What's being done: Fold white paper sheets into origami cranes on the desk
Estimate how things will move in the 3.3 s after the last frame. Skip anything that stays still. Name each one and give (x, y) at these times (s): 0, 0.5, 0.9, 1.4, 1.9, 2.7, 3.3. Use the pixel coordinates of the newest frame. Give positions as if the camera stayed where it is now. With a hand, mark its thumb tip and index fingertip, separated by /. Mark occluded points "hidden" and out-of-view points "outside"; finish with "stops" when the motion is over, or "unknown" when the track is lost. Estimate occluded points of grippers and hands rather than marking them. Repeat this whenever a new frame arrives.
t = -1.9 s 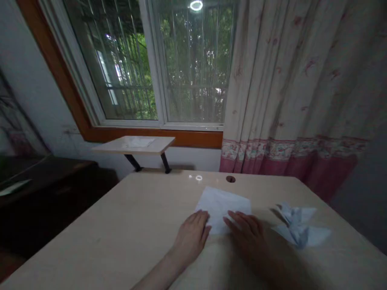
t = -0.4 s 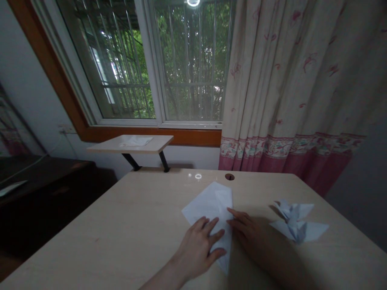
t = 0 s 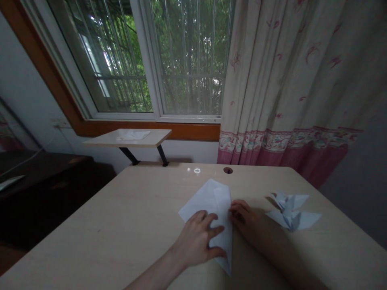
left hand: (225, 260)/(225, 229) (226, 260)/(227, 224) (226, 260)/(225, 225) (220, 243)/(222, 223) (219, 236)/(222, 223) (217, 233)/(222, 224) (217, 234)/(223, 224)
right hand: (236, 214)/(229, 213) (235, 216)/(229, 212) (235, 216)/(228, 210) (237, 213)/(235, 217) (235, 215)/(236, 218) (237, 217)/(235, 220) (235, 224)/(241, 233)

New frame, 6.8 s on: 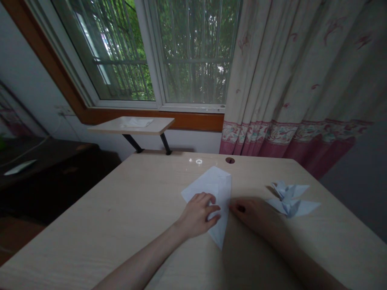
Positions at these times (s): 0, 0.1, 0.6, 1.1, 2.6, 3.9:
white origami paper sheet: (212, 199) (212, 199) (215, 197) (216, 192) (216, 185) (214, 191)
left hand: (220, 218)/(221, 211) (224, 226)/(221, 210) (221, 236)/(220, 209) (209, 222)/(218, 198) (206, 195)/(203, 188) (214, 203)/(211, 193)
right hand: (235, 207)/(239, 215) (236, 207)/(239, 214) (235, 208)/(237, 214) (237, 203)/(230, 198) (239, 201)/(233, 201) (233, 207)/(234, 214)

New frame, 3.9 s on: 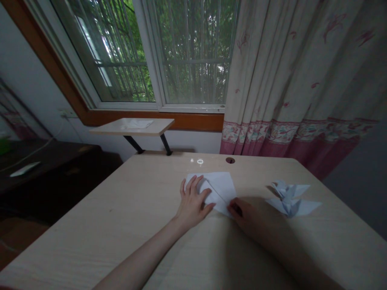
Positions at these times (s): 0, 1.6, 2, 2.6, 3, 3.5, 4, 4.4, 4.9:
white origami paper sheet: (214, 191) (227, 203) stops
left hand: (214, 203)/(211, 193) (216, 210)/(218, 195) (215, 211)/(219, 195) (215, 206)/(217, 193) (214, 208)/(215, 190) (215, 217)/(215, 190) (219, 229)/(217, 190) (223, 239)/(219, 193) (227, 251)/(219, 196)

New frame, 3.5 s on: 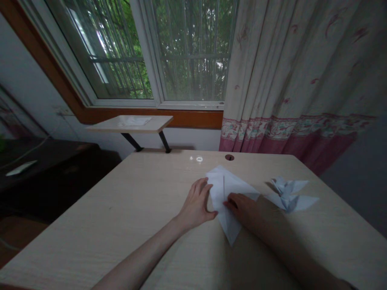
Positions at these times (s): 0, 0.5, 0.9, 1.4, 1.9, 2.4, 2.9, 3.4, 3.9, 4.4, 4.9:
left hand: (215, 214)/(214, 187) (218, 224)/(216, 187) (222, 234)/(219, 189) (226, 245)/(218, 192) (231, 249)/(220, 193) (230, 249)/(222, 190) (218, 207)/(215, 183) (217, 206)/(214, 182) (217, 205)/(216, 206) (219, 209)/(215, 213) (224, 214)/(215, 211)
right hand: (229, 202)/(230, 207) (230, 203)/(231, 207) (230, 203)/(230, 206) (229, 202)/(230, 207) (231, 202)/(231, 207) (231, 203)/(232, 208) (231, 203)/(232, 208) (234, 201)/(231, 206) (232, 200)/(228, 201) (232, 200)/(227, 199) (234, 201)/(225, 197)

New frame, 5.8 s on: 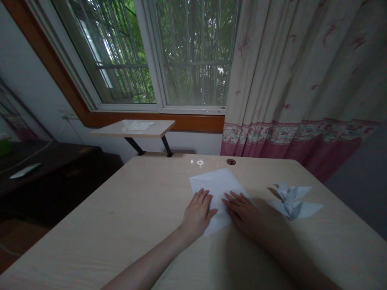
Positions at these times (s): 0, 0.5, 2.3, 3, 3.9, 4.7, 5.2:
white origami paper sheet: (218, 197) (218, 193) (219, 189) (218, 188) (216, 194) (213, 195) (213, 195)
left hand: (215, 209)/(213, 198) (204, 202)/(211, 197) (211, 200)/(210, 202) (208, 200)/(209, 192) (218, 217)/(221, 202) (215, 215)/(220, 205) (215, 214)/(220, 204)
right hand: (231, 210)/(223, 201) (230, 213)/(222, 204) (239, 196)/(238, 193) (237, 207)/(233, 198) (236, 206)/(229, 201) (233, 207)/(226, 203) (232, 209)/(224, 205)

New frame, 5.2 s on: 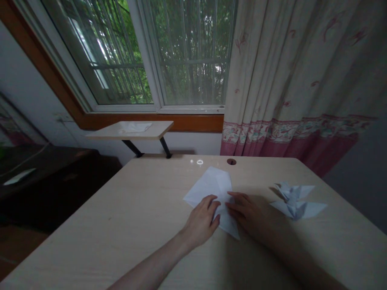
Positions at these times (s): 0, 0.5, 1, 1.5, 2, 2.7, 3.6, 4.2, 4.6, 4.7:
right hand: (234, 210)/(226, 207) (235, 208)/(232, 201) (234, 210)/(231, 200) (240, 204)/(238, 207) (240, 205)/(239, 209) (240, 205)/(240, 210) (240, 214)/(240, 222) (238, 218)/(240, 226) (238, 221)/(240, 230) (238, 223)/(240, 231)

